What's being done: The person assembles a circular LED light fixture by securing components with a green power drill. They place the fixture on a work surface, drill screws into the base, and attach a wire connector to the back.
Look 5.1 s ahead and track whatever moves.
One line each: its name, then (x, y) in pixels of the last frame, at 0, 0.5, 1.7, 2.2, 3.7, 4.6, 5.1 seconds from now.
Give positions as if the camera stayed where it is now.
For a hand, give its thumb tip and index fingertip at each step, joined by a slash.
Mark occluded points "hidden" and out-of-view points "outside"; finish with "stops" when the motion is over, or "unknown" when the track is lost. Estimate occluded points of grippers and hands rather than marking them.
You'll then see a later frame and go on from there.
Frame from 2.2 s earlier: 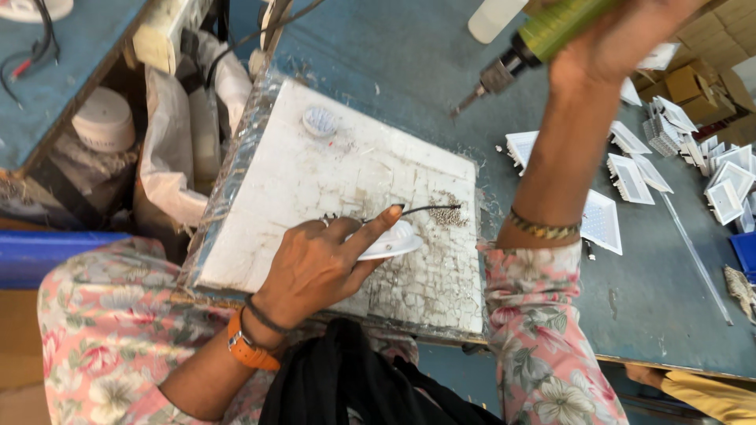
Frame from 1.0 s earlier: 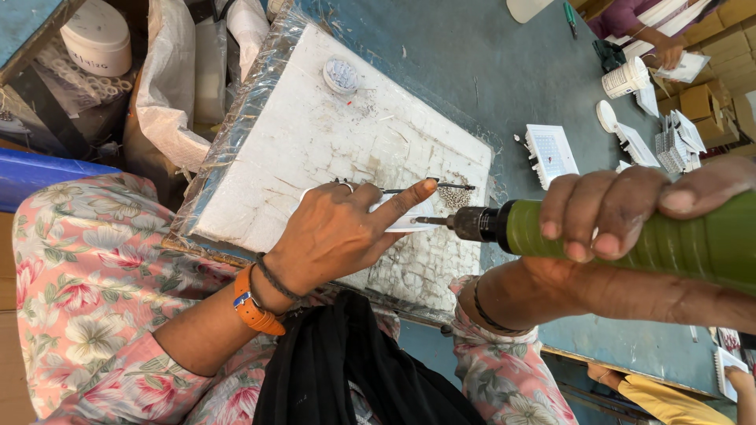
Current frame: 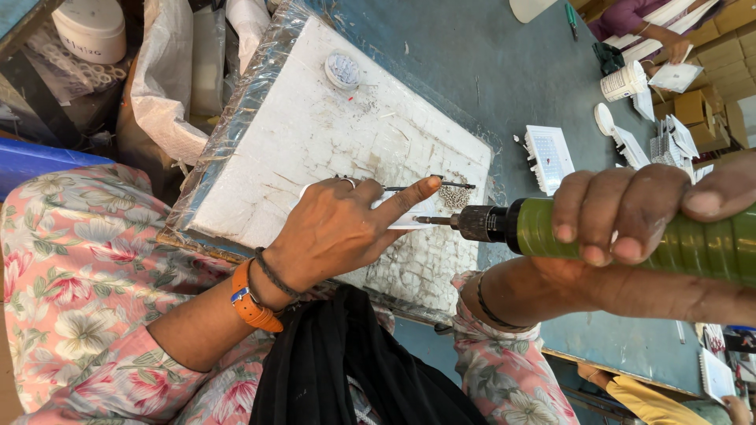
green power drill: (585, 230) (586, 220) (686, 117) stops
round white LED light fixture with black wire: (376, 210) (373, 207) (356, 171) (375, 188) (384, 203) stops
left hand: (408, 237)/(437, 177) (406, 236)/(437, 177) (366, 192)/(351, 144) (387, 222)/(369, 149) (366, 225)/(393, 169) (373, 231)/(415, 189) (377, 236)/(424, 193)
right hand: outside/(698, 205) outside/(697, 200) (563, 182)/(590, 157) (381, 211)/(411, 182) (412, 219)/(423, 205) (436, 213)/(439, 211) (418, 228)/(420, 223)

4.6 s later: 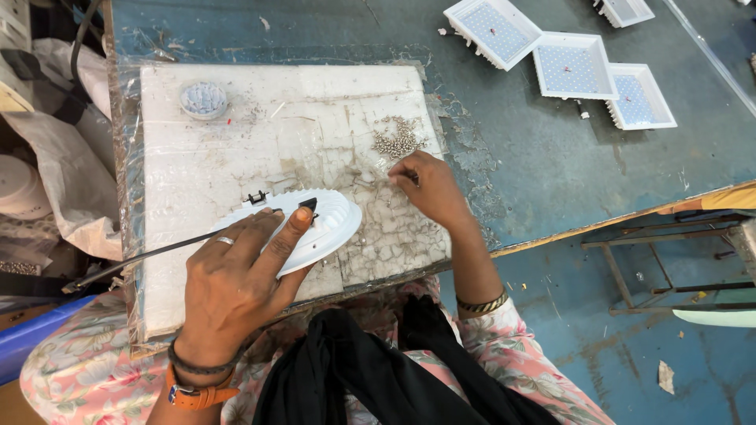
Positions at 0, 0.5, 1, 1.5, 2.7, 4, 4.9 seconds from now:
green power drill: outside outside outside hidden outside (420, 226) (475, 139)
round white LED light fixture with black wire: (289, 231) (288, 230) (277, 236) (269, 241) (270, 242) (267, 238) (269, 289)
left hand: (302, 258)/(304, 205) (308, 260)/(314, 204) (313, 260)/(310, 204) (316, 259)/(300, 204) (313, 255)/(287, 194) (313, 252)/(290, 196) (278, 314)/(289, 291)
right hand: (392, 179)/(394, 175) (382, 204)/(381, 198) (345, 232)/(339, 229) (321, 245)/(313, 238) outside (716, 220)/(518, 156) (640, 80)/(524, 59)

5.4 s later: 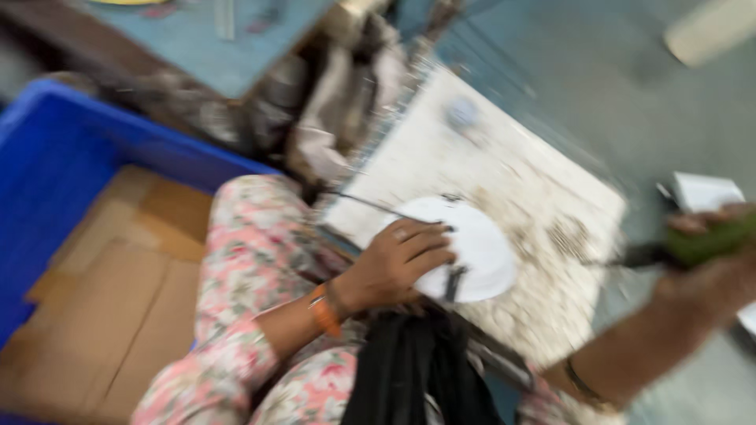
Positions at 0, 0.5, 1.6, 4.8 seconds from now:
green power drill: (703, 242) hidden hidden outside
round white LED light fixture with black wire: (451, 248) (451, 225) (458, 101) (461, 152)
left hand: (432, 276)/(448, 253) (434, 246)/(437, 207) (465, 149)/(474, 123) unknown

